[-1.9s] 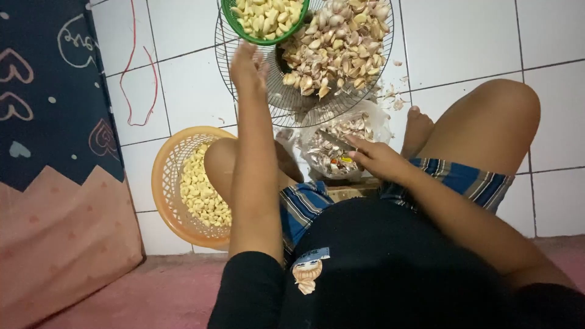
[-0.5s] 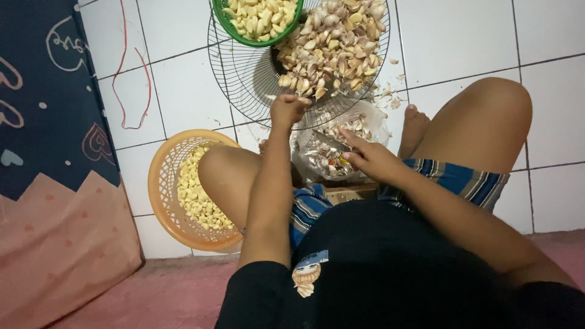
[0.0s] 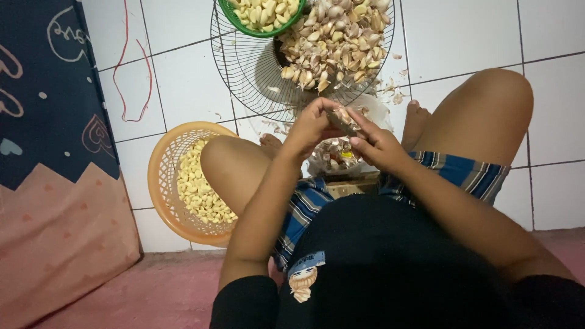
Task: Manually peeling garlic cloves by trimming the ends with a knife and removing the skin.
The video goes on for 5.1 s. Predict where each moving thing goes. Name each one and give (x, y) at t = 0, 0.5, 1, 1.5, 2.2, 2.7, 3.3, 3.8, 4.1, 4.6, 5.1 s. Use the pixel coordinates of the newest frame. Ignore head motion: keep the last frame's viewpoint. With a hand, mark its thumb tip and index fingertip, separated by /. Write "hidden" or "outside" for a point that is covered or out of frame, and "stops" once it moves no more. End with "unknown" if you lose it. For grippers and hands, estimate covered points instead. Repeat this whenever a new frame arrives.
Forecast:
small kitchen knife: (346, 126) (354, 111) (352, 123) (354, 114) (353, 111) (343, 139) (345, 137) (347, 136) (352, 138) (350, 125) (352, 121)
garlic clove: (341, 113) (347, 121) (343, 122) (350, 124) (347, 127) (307, 123) (266, 45) hidden hidden hidden hidden
garlic clove: hidden hidden hidden hidden hidden hidden hidden hidden hidden (340, 83) (340, 121)
left hand: (343, 112)/(340, 106) (343, 119)/(339, 112) (346, 131)/(340, 113) (346, 130)/(342, 111) (339, 115)/(344, 115) (298, 109)/(301, 114) (268, 46)/(268, 37) (316, 88)/(316, 89) (321, 94)/(317, 91) (342, 81)/(342, 78) (341, 123)/(340, 112)
right hand: (354, 138)/(347, 108) (366, 125)/(360, 109) (360, 133)/(354, 107) (368, 127)/(359, 113) (368, 126)/(361, 110) (356, 150)/(348, 128) (354, 149)/(351, 125) (356, 150)/(354, 127) (360, 151)/(358, 129) (358, 137)/(358, 105) (365, 132)/(351, 110)

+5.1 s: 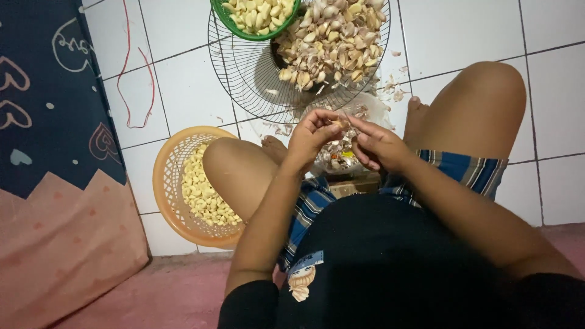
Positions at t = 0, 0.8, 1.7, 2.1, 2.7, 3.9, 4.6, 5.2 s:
small kitchen knife: (349, 123) (350, 119) (352, 123) (350, 123) (349, 121) (339, 129) (338, 143) (335, 145)
garlic clove: (337, 123) (345, 127) (344, 123) (337, 118) (339, 124) (296, 106) hidden hidden
left hand: (338, 126)/(337, 115) (339, 131)/(336, 125) (345, 129)/(340, 114) (337, 124)/(336, 113) (342, 129)/(338, 118) (293, 106)/(288, 99) (291, 89)/(286, 73) (301, 84)/(304, 79)
right hand: (362, 134)/(348, 113) (364, 127)/(351, 115) (361, 126)/(351, 114) (359, 127)/(353, 109) (360, 131)/(349, 114) (347, 142)/(343, 125) (351, 155)/(339, 139) (347, 156)/(336, 143)

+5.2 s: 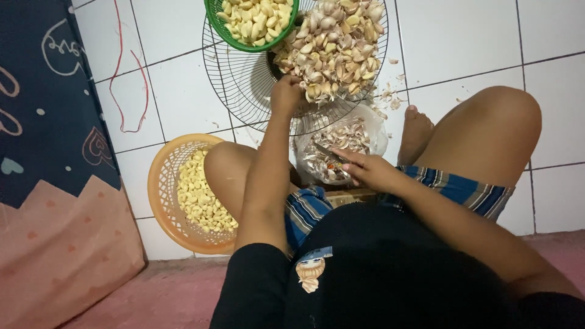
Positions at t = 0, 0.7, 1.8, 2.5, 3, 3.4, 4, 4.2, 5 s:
small kitchen knife: (333, 154) (332, 153) (332, 151) (332, 151) (332, 151) (334, 149) (345, 144) (339, 148) (367, 103)
small handful of garlic cloves: hidden hidden (308, 105) (312, 106) (301, 95) (310, 93) (326, 91) (322, 88) (340, 119)
left hand: (298, 87)/(300, 82) (314, 96)/(313, 87) (303, 108)/(308, 101) (314, 114)/(312, 105) (308, 95)/(305, 95) (309, 78)/(313, 78) (331, 94)/(324, 84) (329, 96)/(319, 85) (342, 127)/(330, 116)
right hand: (345, 166)/(333, 151) (344, 166)/(338, 147) (343, 163)/(334, 144) (342, 164)/(333, 146) (342, 165)/(332, 144) (345, 163)/(338, 143) (349, 161)/(344, 138) (347, 164)/(343, 141) (362, 120)/(361, 103)

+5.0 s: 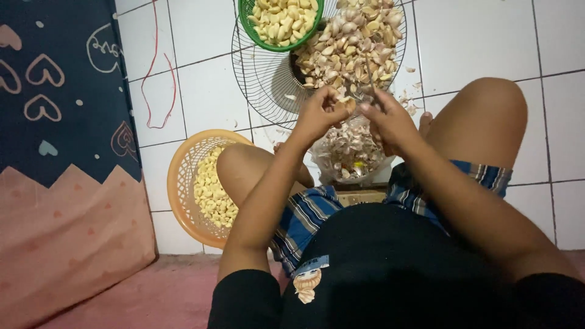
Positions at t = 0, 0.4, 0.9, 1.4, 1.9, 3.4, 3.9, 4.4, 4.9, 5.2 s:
small kitchen knife: (372, 89) (358, 86) (362, 78) (365, 76) (361, 81) (363, 97) (341, 122) (343, 120) (346, 114) (351, 110)
small handful of garlic cloves: (346, 104) (343, 107) (340, 103) (347, 100) (347, 104) (346, 107) (334, 125) (340, 124) (341, 121) (346, 119)
left hand: (347, 111)/(337, 101) (348, 117)/(336, 109) (350, 107)/(342, 98) (341, 97)/(346, 89) (346, 111)/(346, 104) (349, 115)/(344, 103) (350, 129)/(342, 123) (344, 122)/(340, 123) (349, 126)/(342, 126) (354, 123)/(345, 121)
right hand: (366, 104)/(367, 90) (349, 109)/(353, 102) (353, 99)/(358, 98) (357, 96)/(358, 95) (355, 102)/(357, 101) (355, 107)/(355, 106) (352, 135)/(345, 110) (354, 134)/(345, 114) (354, 128)/(351, 117) (359, 123)/(350, 116)

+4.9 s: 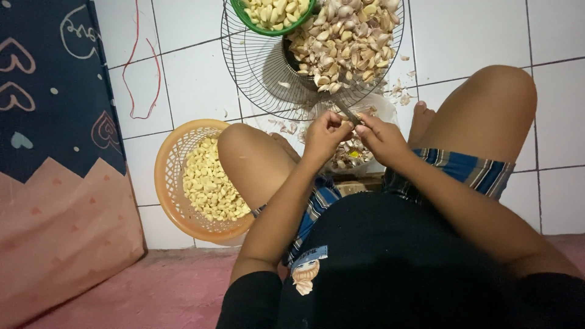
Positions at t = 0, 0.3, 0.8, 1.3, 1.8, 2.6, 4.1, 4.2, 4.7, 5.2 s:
small kitchen knife: (350, 114) (355, 111) (352, 111) (359, 100) (358, 112) (360, 113) (358, 105) (360, 104) (353, 118) (351, 119)
small handful of garlic cloves: (345, 122) (350, 119) (348, 119) (352, 115) (345, 118) (331, 113) (337, 117) (339, 118) (334, 118) (333, 115)
left hand: (353, 127)/(345, 126) (358, 123)/(348, 121) (353, 120)/(346, 114) (348, 116)/(349, 105) (338, 118)/(340, 111) (331, 117)/(331, 104) (336, 116)/(337, 109) (338, 118)/(340, 112) (341, 120)/(342, 110) (338, 117)/(335, 103)
right hand: (359, 129)/(355, 118) (363, 124)/(354, 116) (356, 125)/(351, 110) (373, 113)/(360, 104) (372, 122)/(359, 124) (370, 118)/(361, 108) (371, 119)/(364, 101) (373, 117)/(365, 99) (361, 132)/(354, 108) (365, 130)/(354, 112)

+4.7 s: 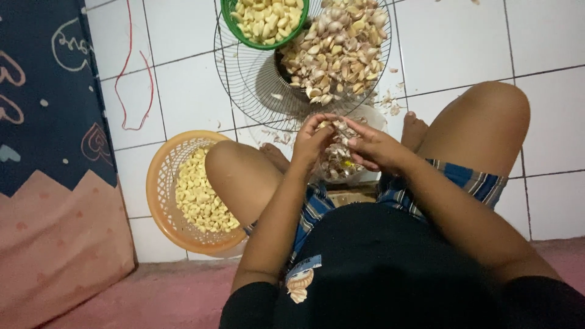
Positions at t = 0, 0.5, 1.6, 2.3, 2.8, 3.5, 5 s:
small kitchen knife: (344, 125) (342, 126) (348, 116) (341, 124) (335, 146) (353, 109) (334, 128)
small handful of garlic cloves: (325, 125) (324, 122) (329, 124) (302, 128) (265, 87) hidden hidden
left hand: (332, 127)/(333, 117) (329, 124)/(326, 110) (328, 129)/(327, 121) (295, 120)/(299, 110) (243, 82)/(250, 80) (327, 105)/(326, 97) (332, 122)/(332, 116)
right hand: (352, 139)/(344, 115) (356, 136)/(345, 119) (360, 128)/(351, 110) (353, 136)/(342, 118) (343, 157)/(336, 139) (361, 128)/(361, 107) (347, 141)/(341, 110)

